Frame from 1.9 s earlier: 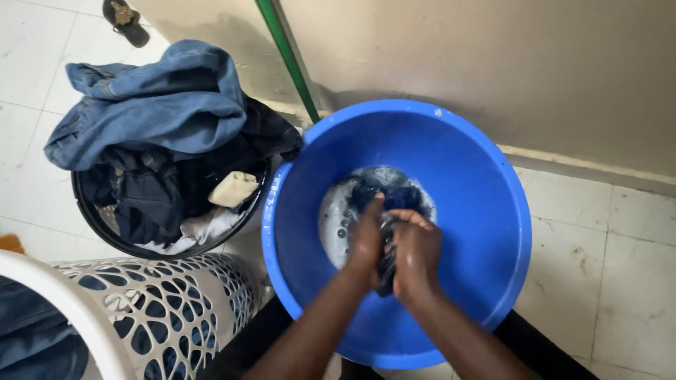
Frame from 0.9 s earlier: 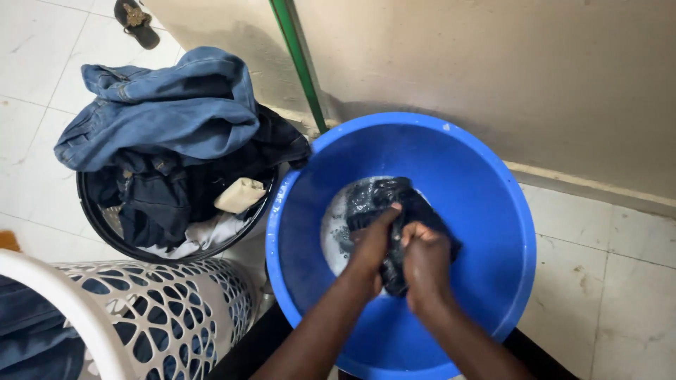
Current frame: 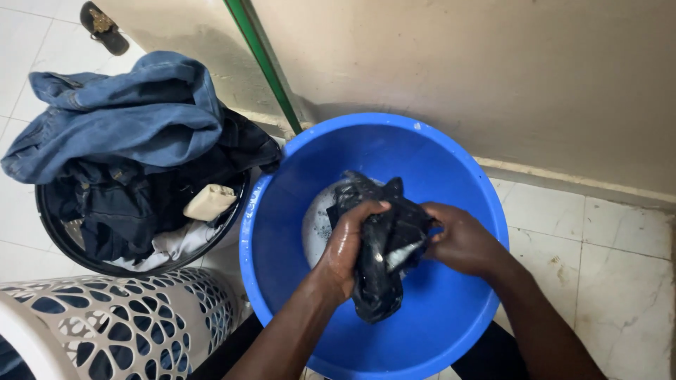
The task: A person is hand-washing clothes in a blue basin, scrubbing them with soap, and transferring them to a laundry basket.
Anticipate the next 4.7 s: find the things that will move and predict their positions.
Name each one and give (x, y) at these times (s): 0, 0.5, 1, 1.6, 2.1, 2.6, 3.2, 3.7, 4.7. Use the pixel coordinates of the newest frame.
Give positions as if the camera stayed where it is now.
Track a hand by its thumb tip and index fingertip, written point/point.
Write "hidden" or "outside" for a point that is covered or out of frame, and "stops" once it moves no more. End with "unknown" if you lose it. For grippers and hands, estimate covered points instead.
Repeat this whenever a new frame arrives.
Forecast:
black garment with buckle: (382, 241) (380, 210) (369, 207) (375, 205) (377, 188) (382, 208) (400, 244) (385, 228) (384, 225)
left hand: (399, 203)/(403, 216) (413, 249)/(390, 232) (365, 225)/(381, 202) (353, 230)/(376, 201) (418, 235)/(379, 172) (379, 206)/(375, 172) (420, 226)/(381, 200) (402, 254)/(409, 224) (410, 238)/(381, 226)
right hand: (418, 253)/(401, 217) (420, 226)/(402, 208) (403, 234)/(406, 171) (426, 229)/(421, 181) (393, 205)/(401, 161) (424, 188)/(443, 139) (409, 173)/(415, 188) (400, 180)/(375, 152) (377, 200)/(386, 187)

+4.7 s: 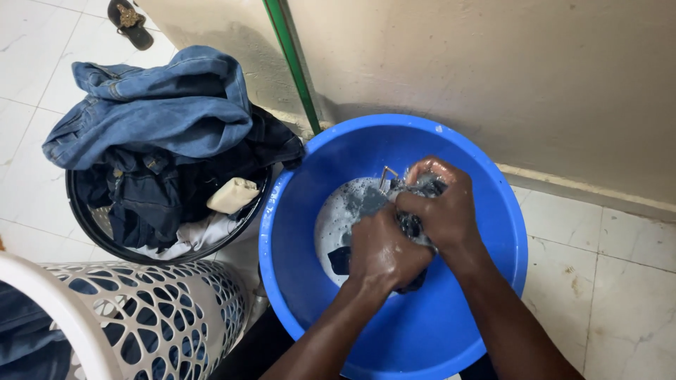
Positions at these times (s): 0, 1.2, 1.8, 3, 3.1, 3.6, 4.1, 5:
black garment with buckle: (407, 222) (419, 194) (439, 166) (397, 164) (402, 161) (433, 166) (477, 159) (438, 184)
left hand: (434, 235)/(403, 223) (452, 210)/(450, 205) (446, 256)/(424, 241) (426, 204)/(430, 198) (434, 202)/(431, 193) (453, 271)/(432, 249) (406, 246)/(412, 221) (420, 221)/(410, 157)
right hand: (401, 197)/(410, 185) (405, 248)/(400, 218) (398, 196)/(410, 198) (391, 223)/(404, 225) (385, 222)/(397, 222) (415, 202)/(432, 207) (498, 198)/(509, 183) (433, 226)/(428, 160)

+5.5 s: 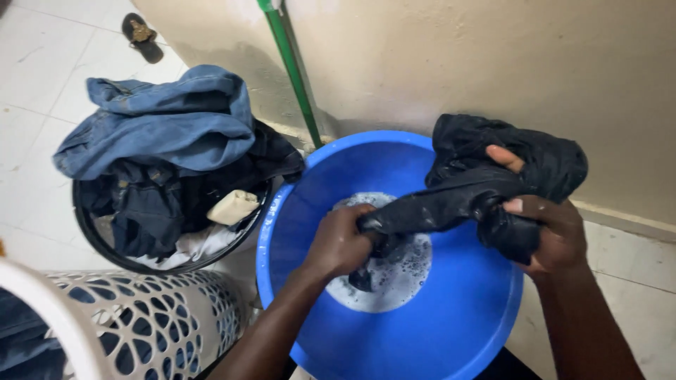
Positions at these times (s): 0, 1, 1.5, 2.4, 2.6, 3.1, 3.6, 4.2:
black garment with buckle: (481, 185) (401, 195) (426, 200) (449, 196) (437, 199) (423, 195) (419, 199) (252, 74)
left hand: (368, 234)/(383, 227) (334, 151)/(345, 153) (395, 208)/(387, 186) (439, 266)/(464, 267) (462, 276)/(450, 235) (444, 263)/(416, 249) (422, 258)/(392, 235) (247, 230)/(174, 124)
right hand: (510, 204)/(490, 152) (405, 219)/(413, 203) (426, 188)/(435, 160) (420, 226)/(430, 218) (405, 231)/(416, 220) (383, 218)/(406, 215) (379, 221)/(405, 221) (181, 126)/(194, 130)

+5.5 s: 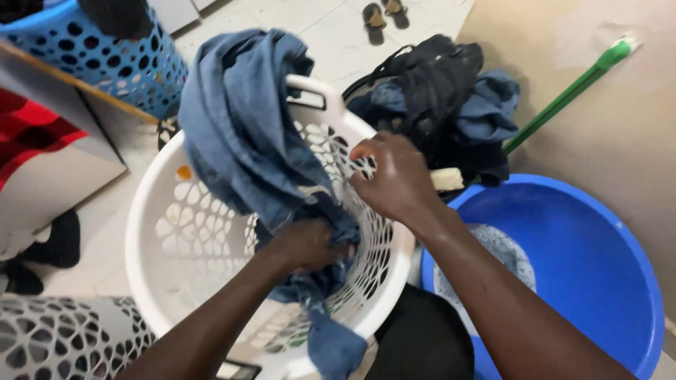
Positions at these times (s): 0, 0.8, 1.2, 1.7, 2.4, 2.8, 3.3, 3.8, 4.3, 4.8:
blue ripped jeans: (317, 274) (321, 213) (421, 135) (616, 162) outside (613, 302) (587, 298) stops
left hand: (345, 252)/(319, 258) (295, 163)/(305, 125) (420, 156)/(391, 119) (551, 221)/(597, 160) outside (638, 305)/(651, 259) (493, 187)/(501, 179) (313, 203)/(305, 210) (312, 265)/(307, 252) (329, 228)/(321, 230)
right hand: (354, 180)/(352, 163) (336, 176)/(342, 157) (521, 44)/outside outside outside (675, 325)/outside (529, 187)/(529, 163) (318, 199)/(309, 179) (336, 232)/(330, 217) (352, 235)/(333, 208)

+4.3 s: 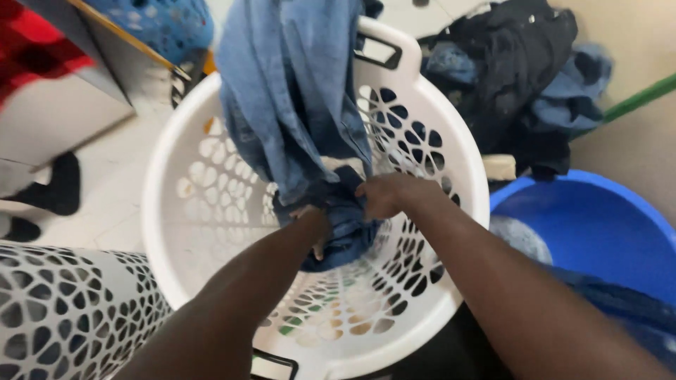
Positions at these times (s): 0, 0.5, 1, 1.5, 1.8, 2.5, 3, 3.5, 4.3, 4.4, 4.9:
grey-blue distressed jeans: (333, 222) (327, 233) (443, 168) hidden outside outside outside (632, 173) (573, 197) (585, 194) (588, 185)
left hand: (324, 241)/(319, 226) (357, 207)/(346, 208) outside unknown
right hand: (364, 212)/(356, 194) (387, 219)/(364, 185) (501, 124)/(502, 107) unknown

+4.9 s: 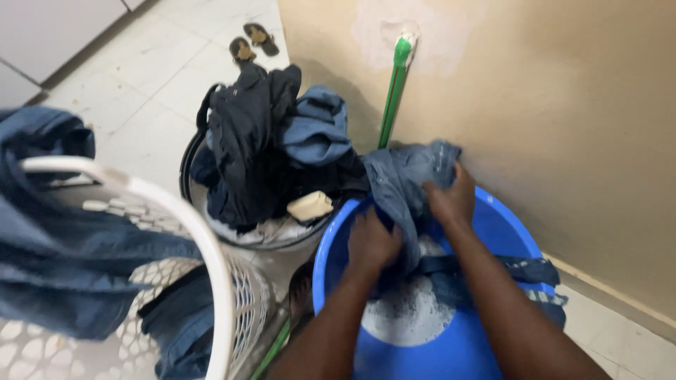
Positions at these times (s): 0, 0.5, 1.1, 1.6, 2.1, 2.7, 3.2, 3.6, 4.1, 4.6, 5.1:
blue jeans with black lining: (182, 322) (182, 322) (197, 338) (226, 328) outside (90, 349) (182, 374) (196, 327) (186, 312) (157, 322) (255, 238)
plain blue jeans: (58, 237) (58, 237) (58, 237) (58, 237) (58, 237) (58, 237) (58, 237) (39, 208) outside outside outside
left hand: (400, 231)/(372, 211) (243, 288)/(224, 300) (190, 346)/(189, 325) (213, 308)/(215, 309) (67, 307)/(66, 302) outside outside (29, 218)/(16, 219) (52, 241)/outside outside/(148, 355) outside/(177, 241)
right hand: (425, 186)/(445, 167) (211, 244)/(199, 236) (181, 322)/(182, 308) (200, 314)/(193, 296) outside/(72, 301) (224, 288)/(194, 240) (249, 312)/(178, 249) (213, 274)/(207, 218) (210, 243)/(233, 245) (201, 266)/(215, 275) (357, 179)/(372, 132)

